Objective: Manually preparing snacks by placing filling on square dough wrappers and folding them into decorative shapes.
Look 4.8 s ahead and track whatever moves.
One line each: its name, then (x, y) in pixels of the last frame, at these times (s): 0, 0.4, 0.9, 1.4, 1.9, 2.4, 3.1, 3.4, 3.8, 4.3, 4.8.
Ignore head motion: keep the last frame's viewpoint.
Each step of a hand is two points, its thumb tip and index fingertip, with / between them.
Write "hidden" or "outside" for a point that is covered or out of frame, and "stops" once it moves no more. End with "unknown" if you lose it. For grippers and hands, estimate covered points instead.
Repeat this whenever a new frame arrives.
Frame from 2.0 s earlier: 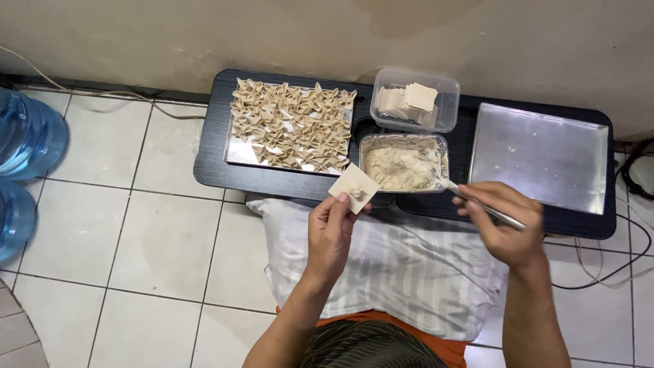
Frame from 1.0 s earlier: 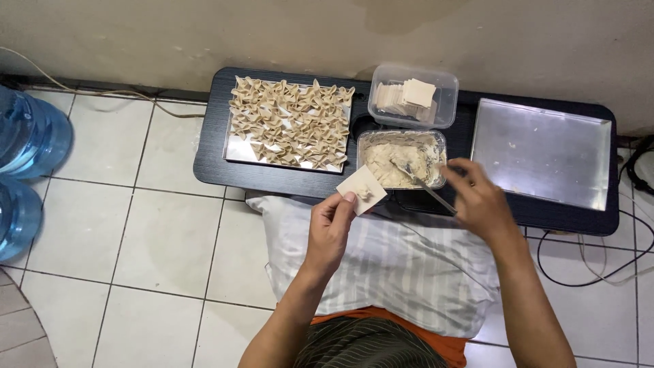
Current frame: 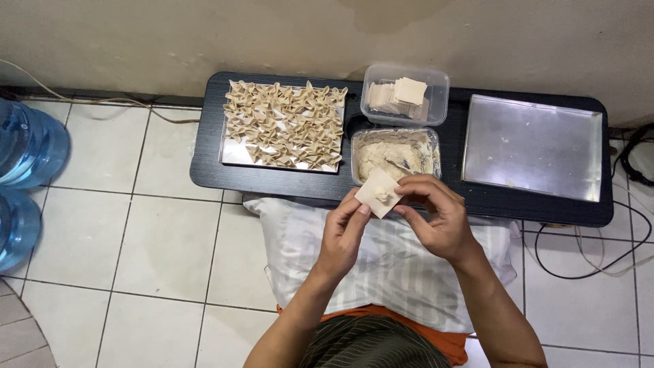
square dough wrapper with filling: (380, 193) (385, 197) (385, 200) (383, 201) (378, 200) (377, 203) (376, 209) (377, 212) (378, 217) (380, 221) (383, 223)
left hand: (367, 204)/(386, 203) (370, 212)/(370, 176) (372, 216)/(368, 184) (372, 214)/(367, 186) (370, 211)/(362, 189) (371, 212)/(362, 194) (372, 216)/(363, 203) (375, 219)/(359, 200) (376, 222)/(357, 201) (379, 226)/(362, 207) (381, 227)/(367, 210)
right hand: (393, 204)/(396, 191) (402, 207)/(404, 194) (399, 213)/(403, 202) (394, 211)/(399, 200) (391, 207)/(397, 195) (388, 209)/(393, 196) (385, 215)/(393, 201) (386, 216)/(393, 202) (385, 220)/(399, 201) (389, 224)/(405, 201) (391, 224)/(404, 210)

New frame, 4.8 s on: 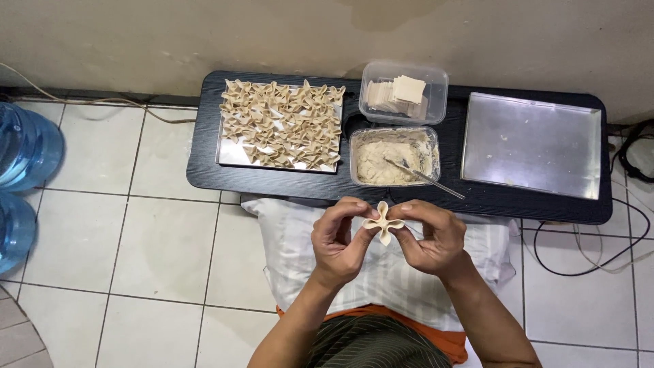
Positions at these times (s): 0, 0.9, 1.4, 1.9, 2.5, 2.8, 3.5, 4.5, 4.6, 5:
right hand: (392, 223)/(404, 209) (390, 227)/(406, 209) (388, 229)/(406, 208) (386, 227)/(402, 210) (385, 229)/(403, 210) (387, 227)/(404, 210) (384, 224)/(403, 209) (384, 220)/(397, 215) (385, 219)/(399, 214) (385, 218)/(393, 217)

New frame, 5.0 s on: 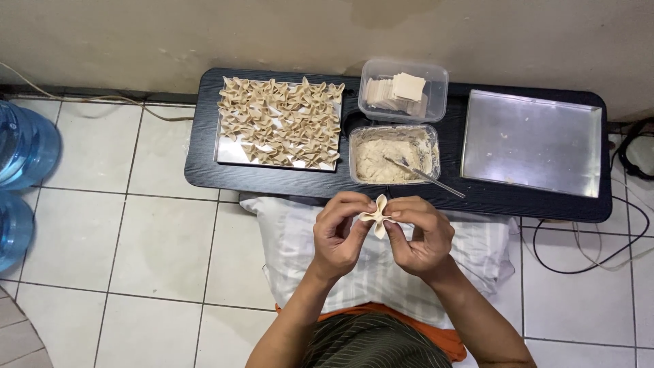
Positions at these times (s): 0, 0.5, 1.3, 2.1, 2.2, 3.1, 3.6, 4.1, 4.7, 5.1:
square dough wrapper with filling: (379, 217) (363, 215) (370, 202) (369, 212) (368, 213) (308, 203) (251, 160) (230, 155) stops
left hand: (374, 217)/(376, 211) (359, 211)/(361, 205) (369, 211)/(363, 197) (368, 216)/(365, 208) (369, 217)/(365, 209) (309, 206)/(305, 199) (239, 197)/(239, 188) (240, 207)/(244, 201) (247, 205)/(253, 199) (298, 197)/(305, 188)
right hand: (384, 216)/(392, 215) (396, 224)/(388, 206) (383, 199)/(381, 194) (370, 212)/(372, 208) (371, 211)/(371, 207) (332, 197)/(325, 196) (259, 161)/(259, 157) (239, 152)/(243, 152) (262, 130)/(262, 126) (428, 137)/(424, 133)

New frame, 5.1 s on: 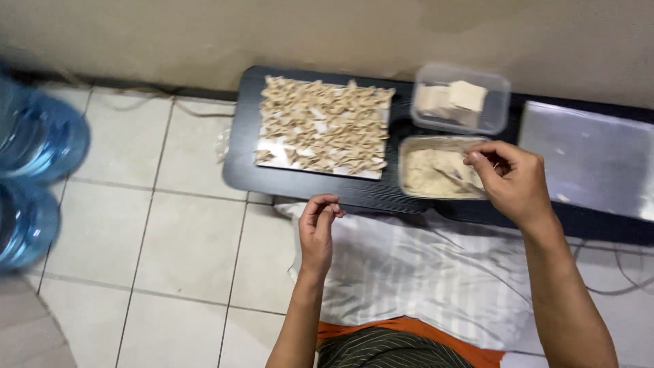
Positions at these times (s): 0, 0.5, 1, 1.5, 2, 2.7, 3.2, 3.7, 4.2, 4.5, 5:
metal fork: (462, 182) (462, 182) (462, 182) (462, 182) (462, 182) (462, 182) (466, 187) (471, 168) (490, 167) (503, 167) (522, 175)
square dough wrapper: (467, 96) (467, 96) (453, 104) (453, 101) (468, 142) (403, 204) stops
left hand: (330, 208)/(338, 199) (371, 212)/(380, 206) (367, 215)/(376, 210) (372, 216)/(381, 212) (393, 196)/(413, 190) (402, 198)/(407, 204) stops
right hand: (472, 158)/(468, 152) (480, 120)/(481, 106) (460, 117)/(462, 104) (463, 109)/(463, 107) (461, 137)/(465, 139) (472, 217)/(482, 193) (464, 191)/(460, 184) (480, 154)/(462, 165) (506, 154)/(483, 163) (528, 153)/(499, 162) (529, 162)/(510, 169)

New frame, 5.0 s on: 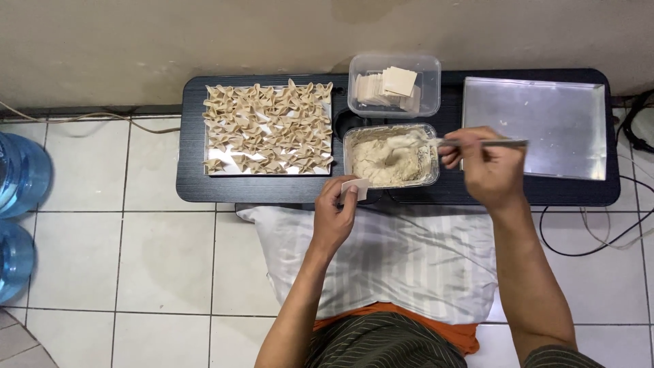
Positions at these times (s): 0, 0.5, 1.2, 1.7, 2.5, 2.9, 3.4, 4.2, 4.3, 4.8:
metal fork: (457, 143) (420, 170) (424, 146) (432, 145) (443, 137) (452, 134) (453, 137) (422, 168) (422, 174) (411, 198)
square dough wrapper: (355, 190) (356, 190) (355, 189) (356, 189) (356, 190) (356, 190) (355, 189) (349, 185) (348, 185) (338, 182)
left hand: (354, 186)/(361, 188) (355, 186)/(362, 189) (354, 184)/(362, 191) (355, 185)/(362, 190) (354, 186)/(362, 189) (354, 186)/(361, 192) (354, 186)/(361, 190) (338, 185)/(357, 200) (336, 186)/(355, 201) (329, 186)/(347, 205)
right hand: (461, 130)/(448, 139) (404, 161)/(400, 162) (434, 136)/(420, 142) (448, 132)/(431, 140) (464, 123)/(445, 132) (474, 121)/(453, 128) (477, 124)/(456, 131) (436, 158)/(422, 161) (434, 166)/(422, 167) (415, 200)/(408, 200)

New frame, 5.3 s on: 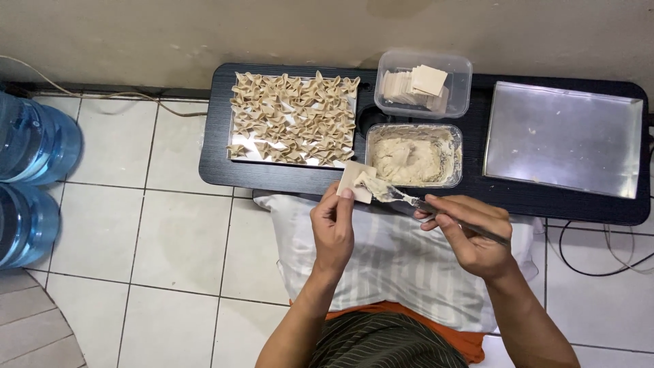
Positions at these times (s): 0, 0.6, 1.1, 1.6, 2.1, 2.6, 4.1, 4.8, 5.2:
metal fork: (431, 210) (439, 205) (433, 211) (437, 201) (435, 202) (435, 205) (445, 211) stops
left hand: (347, 188)/(367, 205) (349, 190)/(369, 200) (358, 195)/(372, 198) (347, 191)/(363, 212) (342, 192)/(362, 203) (341, 195)/(359, 205) (352, 199)/(362, 206) (352, 197)/(364, 219) (356, 192)/(363, 221)
right hand: (436, 212)/(426, 200) (442, 208)/(432, 204) (435, 214)/(424, 206) (446, 202)/(431, 195) (442, 205)/(430, 192) (449, 204)/(433, 198) (451, 219)/(441, 206) stops

